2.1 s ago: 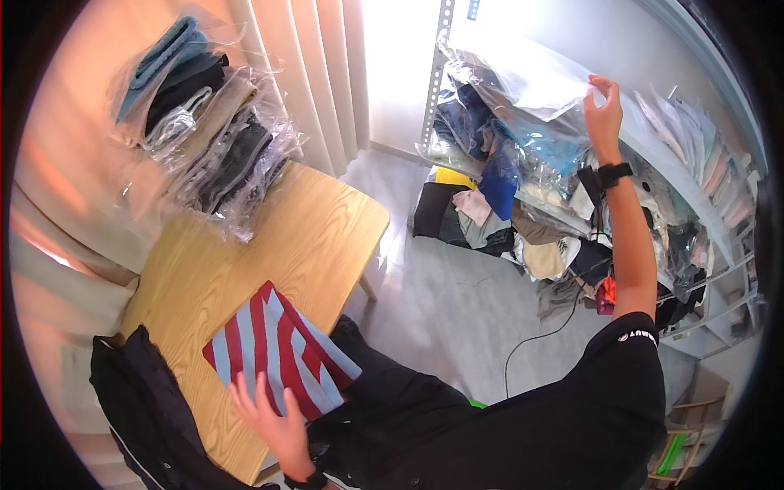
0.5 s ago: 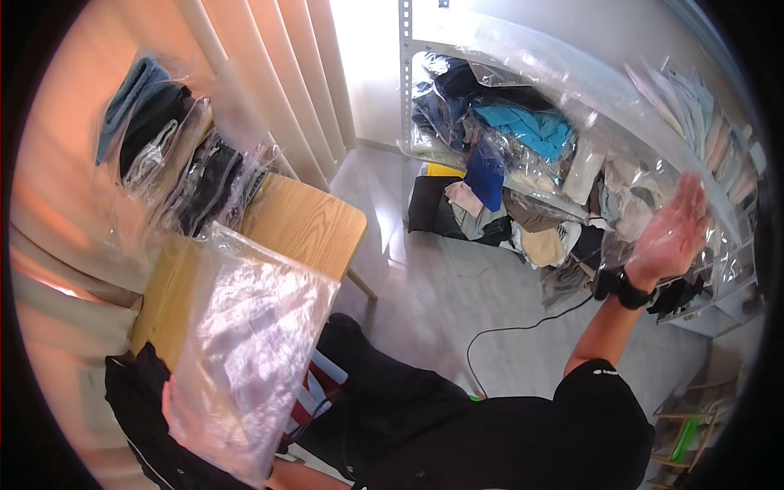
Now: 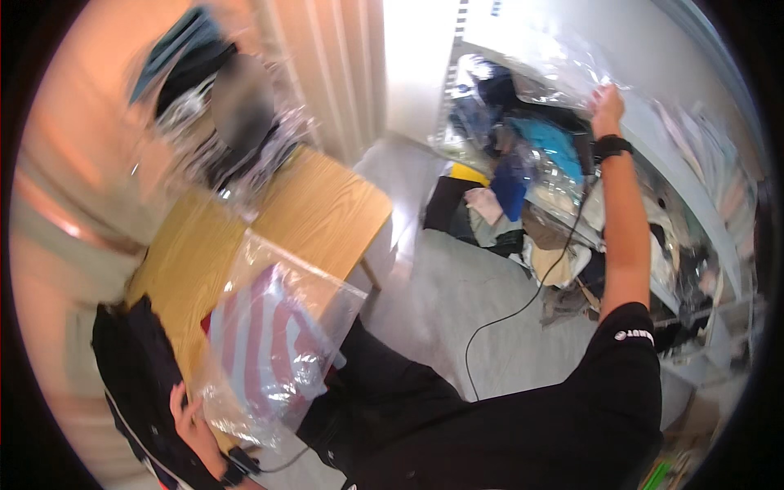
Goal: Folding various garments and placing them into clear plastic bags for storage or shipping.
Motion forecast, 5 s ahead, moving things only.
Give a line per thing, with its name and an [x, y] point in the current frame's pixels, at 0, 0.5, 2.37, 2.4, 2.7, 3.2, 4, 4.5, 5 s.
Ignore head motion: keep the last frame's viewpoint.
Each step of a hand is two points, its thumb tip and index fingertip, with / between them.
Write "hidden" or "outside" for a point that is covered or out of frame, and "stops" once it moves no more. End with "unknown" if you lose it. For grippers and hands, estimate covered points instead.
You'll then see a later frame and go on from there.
red and blue striped garment: [270, 343] [270, 343] [348, 355] [346, 357] [347, 362] [305, 437] [274, 387] [264, 357] [231, 345]
clear zip bag: [276, 341] [252, 349] [195, 379] [195, 379] [195, 379] [203, 372] [192, 392] [212, 363] [210, 359]
left hand: [202, 407]/[203, 398] [209, 421]/[202, 421] [387, 406]/[343, 368] [389, 410]/[347, 368] [271, 402]/[256, 388] [265, 411]/[262, 410] [266, 420]/[253, 416] [278, 406]/[270, 393] [263, 415]/[253, 399]
right hand: [609, 81]/[601, 84] [603, 185]/[590, 176] [385, 375]/[384, 337] [382, 374]/[383, 335] [372, 380]/[361, 341] [363, 430]/[334, 410] [303, 401]/[296, 371] [337, 379]/[340, 338] [262, 359]/[259, 361]

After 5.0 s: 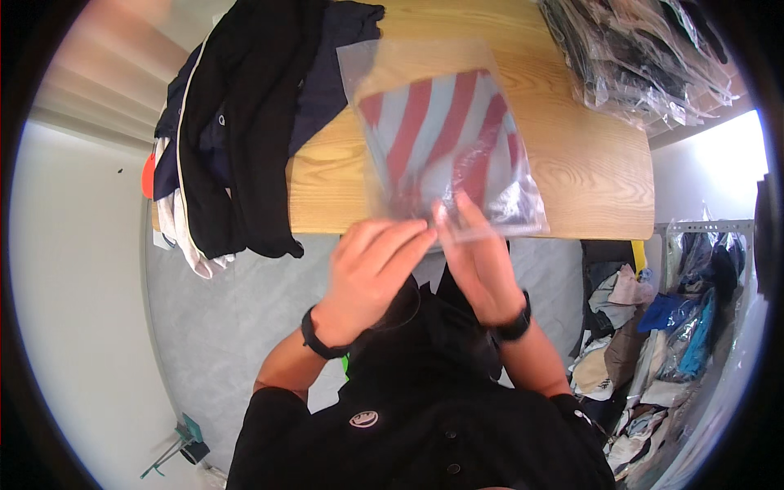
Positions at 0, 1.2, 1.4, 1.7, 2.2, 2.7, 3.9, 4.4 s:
red and blue striped garment: [441, 147] [430, 108] [430, 108] [433, 125] [434, 124] [444, 136] hidden hidden
clear zip bag: [441, 141] [440, 140] [433, 142] [428, 151] [426, 149] [446, 166] hidden hidden
left hand: [409, 253]/[433, 232] [403, 266]/[402, 261] [498, 284]/[493, 291] [495, 272]/[495, 290] [475, 269]/[474, 287] [336, 267]/[349, 292] [432, 226]/[422, 206] [442, 228]/[434, 205]
right hand: [471, 200]/[458, 195] [560, 208]/[562, 206] [533, 216]/[531, 227] [496, 258]/[494, 270] [484, 265]/[481, 273] [543, 257]/[536, 265] unknown

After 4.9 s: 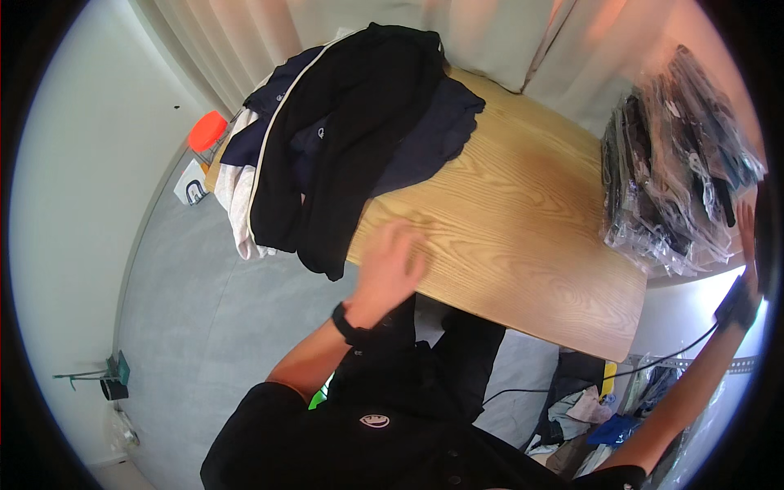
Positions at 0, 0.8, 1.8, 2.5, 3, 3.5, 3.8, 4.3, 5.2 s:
black track pants with white stripes: [347, 135] [330, 218] [469, 211] [474, 240] [471, 253] [465, 245] [470, 243] [488, 278] [456, 227]
left hand: [422, 256]/[420, 237] [287, 391]/[274, 388] [233, 88]/[220, 53] [336, 321]/[335, 306] [497, 366]/[496, 329] [454, 328]/[468, 313] [412, 324]/[431, 307] [247, 280]/[242, 275] [320, 108]/[306, 92]

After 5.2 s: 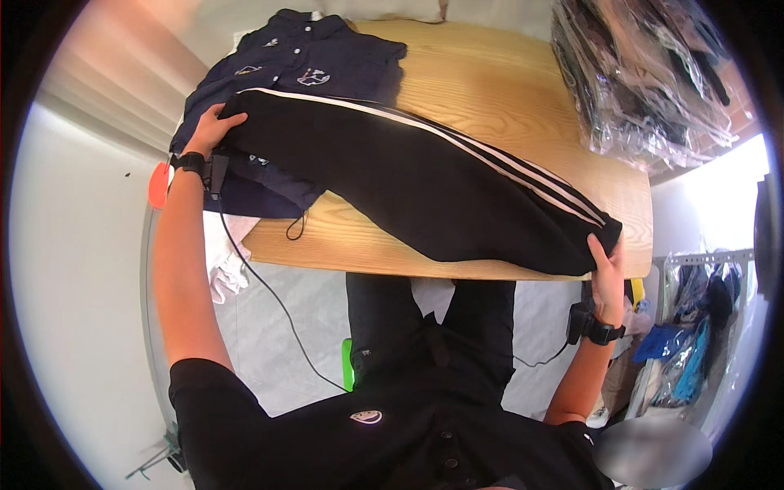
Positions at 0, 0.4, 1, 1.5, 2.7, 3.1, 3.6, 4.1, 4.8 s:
black track pants with white stripes: [429, 184] [438, 188] [438, 200] [437, 197] [482, 205] [462, 190] [425, 197] [424, 194] [489, 194]
left hand: [247, 116]/[231, 105] [238, 133]/[233, 119] [221, 144]/[206, 144] [266, 150]/[275, 143] [462, 247]/[478, 201] [484, 280]/[474, 226] [395, 241]/[399, 212] [370, 214]/[369, 182] [432, 235]/[431, 222]
right hand: [594, 235]/[605, 213] [638, 218]/[643, 209] [642, 237]/[651, 231] [608, 250]/[600, 233] [593, 233]/[582, 213] [499, 218]/[533, 169] [453, 208]/[462, 161] [476, 230]/[492, 186] [730, 377]/[732, 378]

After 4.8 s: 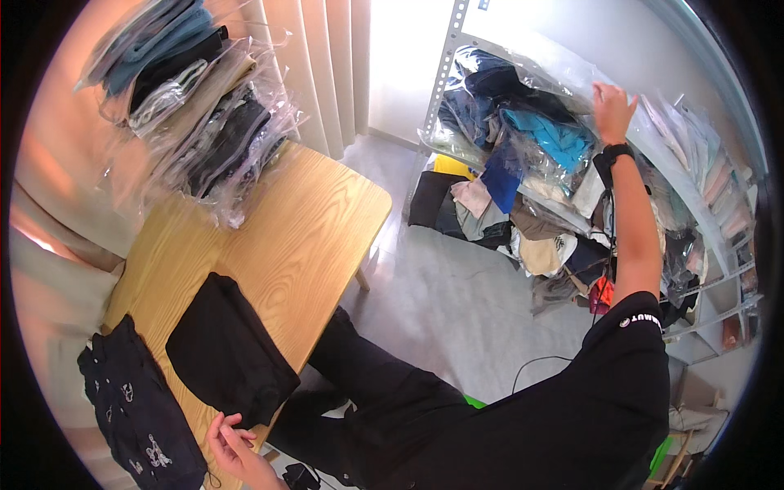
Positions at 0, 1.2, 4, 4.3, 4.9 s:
large glossy clear plastic bag: [564, 76] [132, 412] [143, 382] [149, 369] [173, 367]
black track pants with white stripes: [230, 349] [230, 349] [223, 392] [224, 373] [212, 371]
left hand: [228, 426]/[228, 414] [191, 474]/[168, 430] [239, 444]/[220, 408] [230, 457]/[202, 433] [208, 446]/[179, 435]
right hand: [596, 89]/[598, 84] [268, 257]/[235, 245] [266, 407]/[233, 363] [269, 378]/[251, 329] [239, 329]/[227, 335]

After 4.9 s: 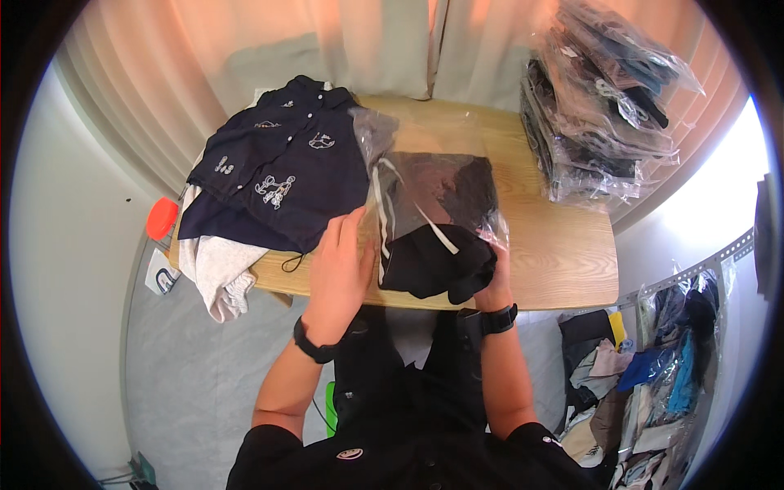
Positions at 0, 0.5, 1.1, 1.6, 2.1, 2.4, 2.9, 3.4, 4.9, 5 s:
large glossy clear plastic bag: [429, 184] [393, 197] [503, 145] [643, 25] [615, 14] stops
black track pants with white stripes: [435, 223] [400, 176] [506, 135] [640, 20] [613, 12] stops
navy button shirt with cartoon prints: [284, 159] [284, 159] [284, 159] [284, 159] [284, 159] [284, 159] [296, 156] [296, 200] [402, 222] [401, 219]
left hand: [362, 243]/[368, 208] [374, 266]/[378, 236] [379, 305]/[366, 274] [408, 274]/[400, 261] [397, 281]/[390, 272] [411, 268]/[406, 261] [326, 221]/[322, 213] [398, 284]/[398, 272] [335, 264]/[302, 251] [334, 258]/[306, 247]
right hand: [496, 236]/[480, 226] [436, 161]/[433, 167] [542, 236]/[544, 212] [675, 44]/[673, 35] [654, 21]/[648, 16] [688, 96]/[687, 69] [545, 289]/[546, 275] [414, 193]/[387, 213] [514, 191]/[506, 193] [487, 172]/[476, 173]

